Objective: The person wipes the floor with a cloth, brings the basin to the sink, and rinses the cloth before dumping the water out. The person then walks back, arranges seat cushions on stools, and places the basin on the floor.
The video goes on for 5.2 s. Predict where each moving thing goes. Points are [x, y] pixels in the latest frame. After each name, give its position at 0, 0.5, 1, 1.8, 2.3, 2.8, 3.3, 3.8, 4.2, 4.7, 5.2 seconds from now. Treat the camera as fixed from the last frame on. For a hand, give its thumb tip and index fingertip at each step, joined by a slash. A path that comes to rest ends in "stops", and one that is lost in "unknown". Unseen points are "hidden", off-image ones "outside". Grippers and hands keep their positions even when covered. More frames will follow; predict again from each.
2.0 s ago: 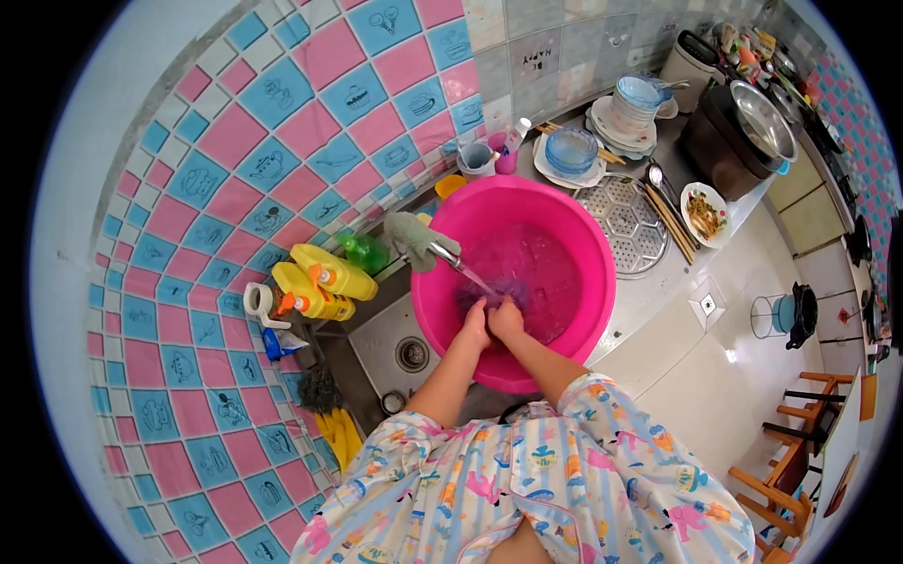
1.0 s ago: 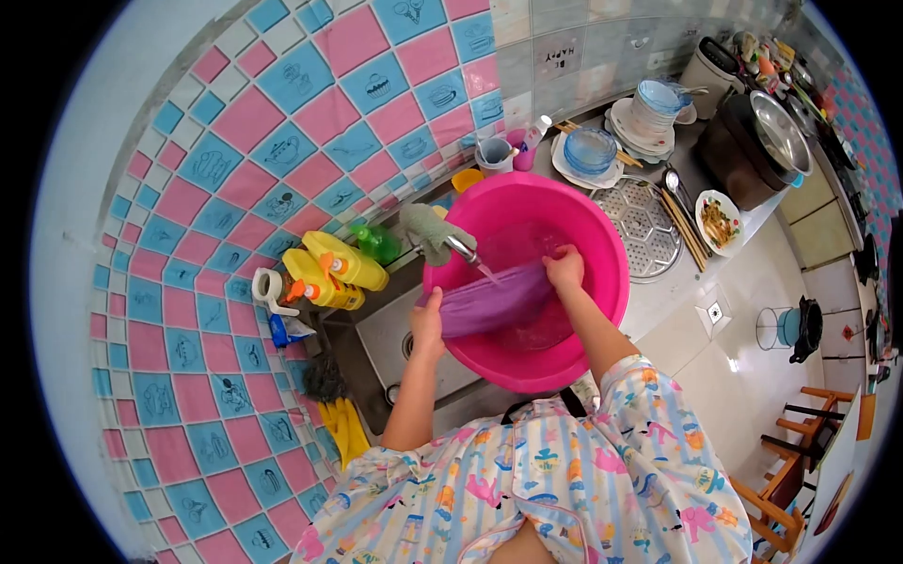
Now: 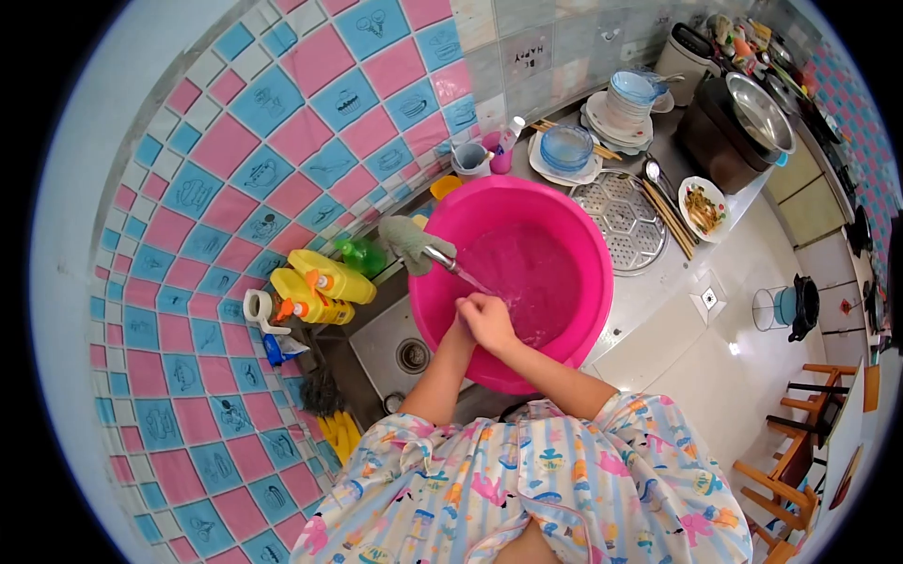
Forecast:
purple cloth: [489, 312] [513, 301] [498, 299] [479, 331] [498, 299] [496, 310] [486, 303] [506, 313] [524, 315] [506, 297] [517, 304]
left hand: [474, 302]/[491, 304] [471, 308]/[469, 302] [447, 278]/[432, 261] [471, 285]/[489, 293] [459, 281]/[464, 289] [477, 300]/[484, 306] [480, 275]/[506, 277] [480, 316]/[482, 315] [485, 296]/[501, 297] [486, 293]/[486, 293] [499, 303]/[500, 306]
right hand: [466, 303]/[469, 309] [511, 342]/[507, 309] [544, 273]/[536, 254] [477, 309]/[472, 312] [530, 280]/[539, 271] [514, 317]/[521, 298] [483, 289]/[494, 298] [536, 301]/[541, 292] [473, 299]/[481, 307] [529, 278]/[535, 265] [507, 335]/[502, 319]

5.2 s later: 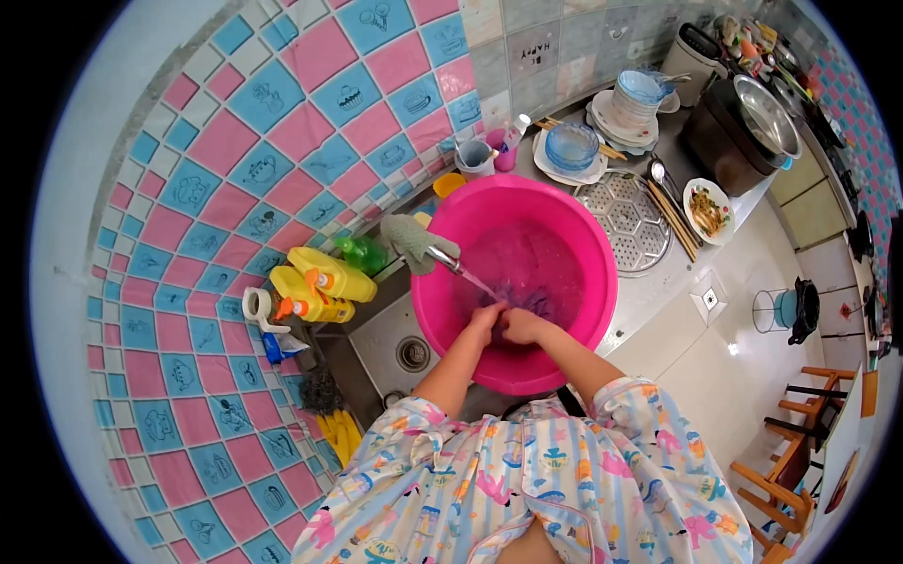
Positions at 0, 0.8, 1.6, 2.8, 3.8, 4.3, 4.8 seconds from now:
purple cloth: [519, 305] [497, 291] [477, 320] [495, 319] [519, 309] [509, 327] [499, 328]
left hand: [501, 303]/[502, 305] [470, 283]/[471, 287] [468, 294]/[488, 302] [492, 298]/[501, 299] [525, 336]/[516, 328] [513, 352]/[510, 348] [490, 335]/[494, 312]
right hand: [509, 335]/[505, 319] [527, 288]/[537, 282] [461, 349]/[461, 333] [500, 336]/[499, 322] [513, 294]/[513, 283] [523, 317]/[519, 307] [500, 343]/[504, 331]

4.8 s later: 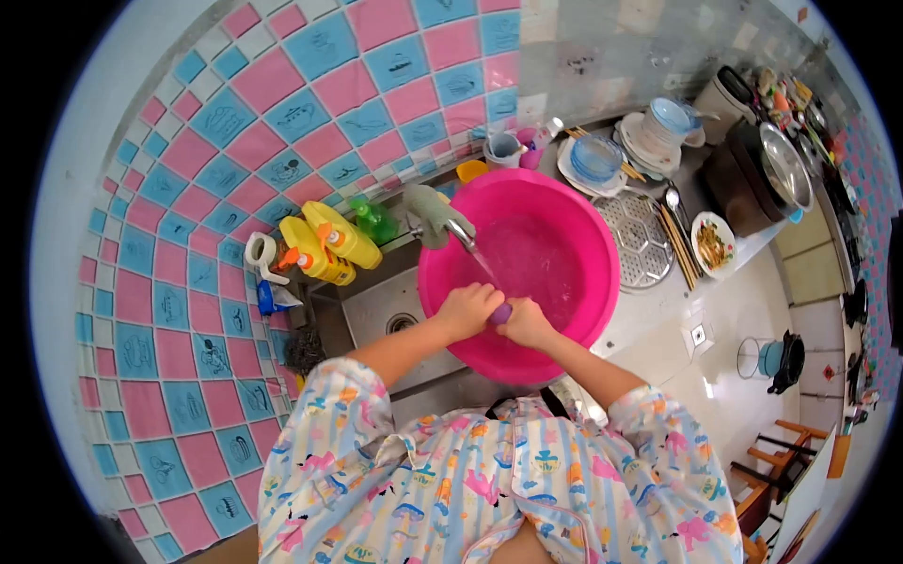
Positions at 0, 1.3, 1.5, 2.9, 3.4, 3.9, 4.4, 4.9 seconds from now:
purple cloth: [499, 313] [505, 298] [503, 300] [443, 343] [441, 384] [485, 411] [536, 398] [540, 382]
pink plastic basin: [519, 275] [519, 275] [519, 275] [518, 277] [524, 299] [572, 309] [606, 291] [606, 275]
left hand: [489, 319]/[498, 297] [501, 303]/[494, 266] [491, 292]/[484, 279] [428, 318]/[437, 319] [432, 355]/[444, 348] [480, 383]/[489, 379] [540, 372]/[551, 378] [543, 354]/[552, 362]
right hand: [498, 328]/[504, 318] [514, 328]/[518, 327] [527, 307]/[525, 325] [572, 329]/[595, 313] [605, 342]/[610, 326] [653, 363]/[668, 343] [685, 310]/[705, 282] [668, 275]/[684, 236]

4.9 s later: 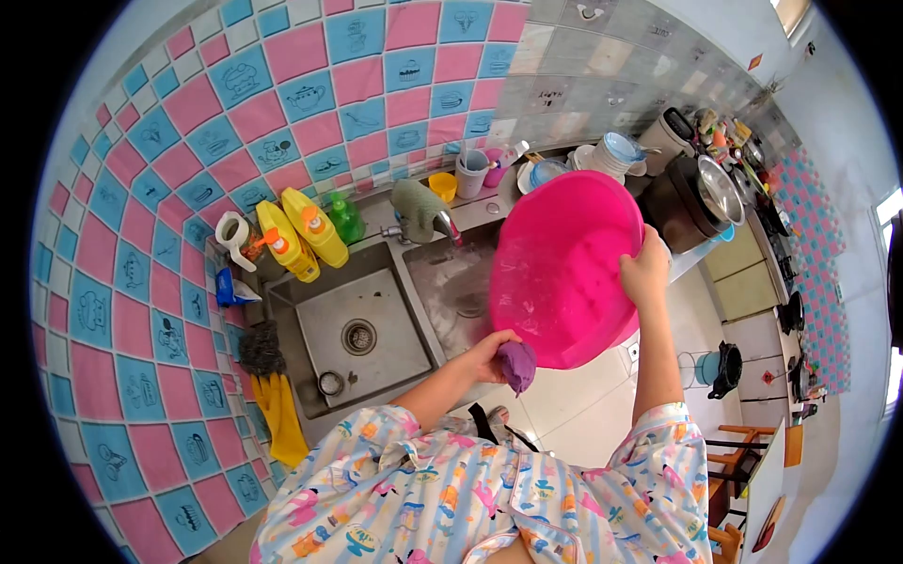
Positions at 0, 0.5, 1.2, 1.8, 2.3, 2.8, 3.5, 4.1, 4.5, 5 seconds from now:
purple cloth: [516, 365] [523, 355] [551, 342] [550, 363] [448, 343] [400, 331] [579, 386] [592, 371] [666, 405] [709, 494]
pink plastic basin: [570, 269] [563, 252] [553, 238] [598, 267] [576, 262] [570, 308] [612, 409] [616, 412] [641, 458] [638, 544]
left hand: [519, 338]/[526, 347] [528, 329]/[537, 336] [550, 312]/[564, 322] [551, 335]/[561, 339] [424, 327]/[430, 331] [380, 322]/[373, 316] [567, 392]/[565, 371] [586, 351]/[588, 354] [670, 390]/[667, 393] [719, 484]/[714, 485]
right hand: [632, 254]/[643, 225] [604, 258]/[615, 210] [579, 264]/[570, 211] [654, 306]/[673, 261] [635, 325]/[650, 299] [623, 372]/[646, 350] [644, 485]/[646, 489] [652, 480]/[653, 482] [657, 520]/[654, 523] outside

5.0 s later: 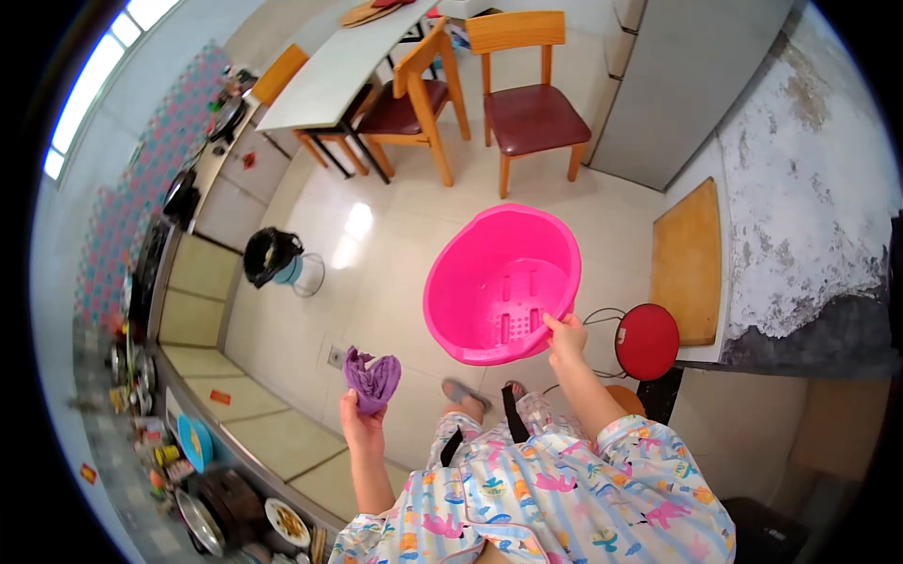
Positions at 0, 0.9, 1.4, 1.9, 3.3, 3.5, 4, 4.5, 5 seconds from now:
purple cloth: [371, 379] [476, 250] [491, 240] [487, 188] [455, 196] [414, 233] [301, 352] [297, 462] outside
left hand: [348, 391]/[356, 385] [470, 254]/[467, 255] [484, 243]/[483, 246] [468, 187]/[479, 196] [384, 297]/[384, 286] [356, 330]/[357, 316] [321, 413]/[317, 392] [335, 547]/[338, 541] outside
right hand: [546, 312]/[554, 316] [528, 265]/[537, 269] [531, 275]/[529, 277] [495, 190]/[496, 180] [472, 166]/[455, 171] [428, 199]/[406, 207] [295, 323]/[280, 340] [288, 445]/[284, 457] outside

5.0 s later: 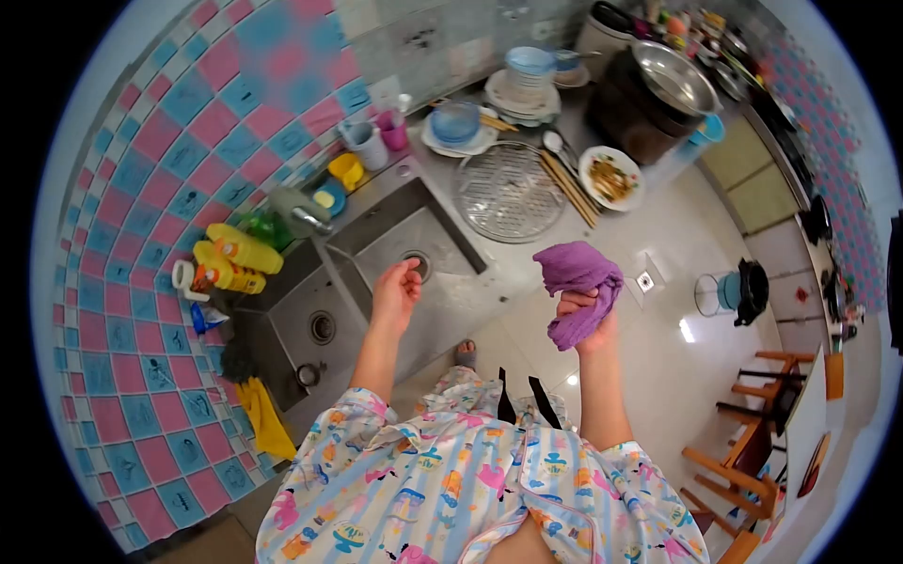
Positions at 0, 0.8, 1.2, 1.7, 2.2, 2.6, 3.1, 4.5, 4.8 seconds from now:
purple cloth: [583, 286] [403, 251] [407, 247] [433, 254] [420, 257] [423, 257] [428, 261] [500, 285] [623, 342]
left hand: [404, 263]/[416, 263] [295, 229]/[302, 232] [292, 226]/[302, 227] [357, 249]/[391, 254] [292, 229]/[300, 222] [316, 244]/[346, 238] [290, 222]/[297, 216] [465, 276]/[467, 276] [564, 309]/[561, 299]
right hand: [599, 280]/[598, 283] [413, 241]/[408, 242] [416, 242]/[413, 244] [441, 248]/[433, 246] [426, 251]/[418, 251] [428, 249]/[421, 248] [432, 251]/[425, 250] [533, 291]/[546, 289] [659, 362]/[668, 354]

